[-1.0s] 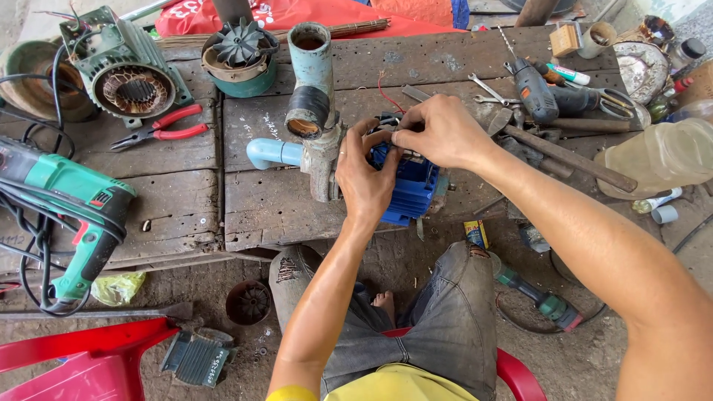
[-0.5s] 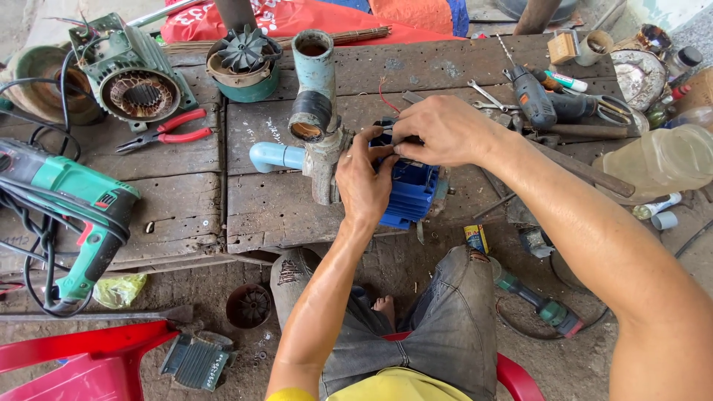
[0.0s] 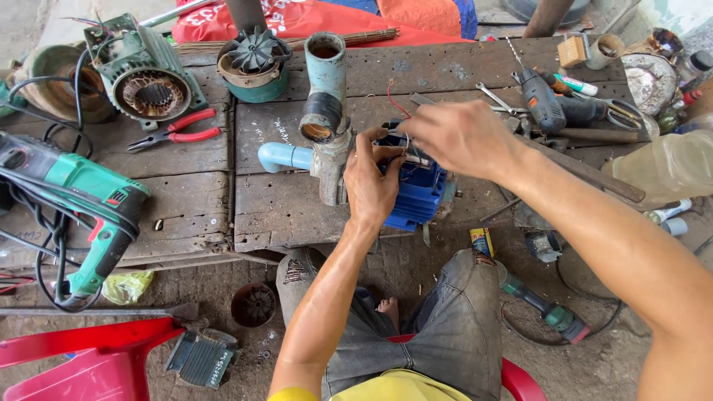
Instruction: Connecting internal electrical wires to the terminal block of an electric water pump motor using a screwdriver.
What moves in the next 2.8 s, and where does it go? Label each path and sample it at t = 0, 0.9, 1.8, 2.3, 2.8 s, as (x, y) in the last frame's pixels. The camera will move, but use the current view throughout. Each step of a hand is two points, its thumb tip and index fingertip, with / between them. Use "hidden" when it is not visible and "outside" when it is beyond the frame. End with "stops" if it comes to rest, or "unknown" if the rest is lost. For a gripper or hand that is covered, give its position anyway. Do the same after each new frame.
right hand: (411, 140)/(410, 141) (406, 148)/(421, 154) (410, 147)/(402, 146) (408, 146)/(410, 147) (423, 142)/(416, 147)

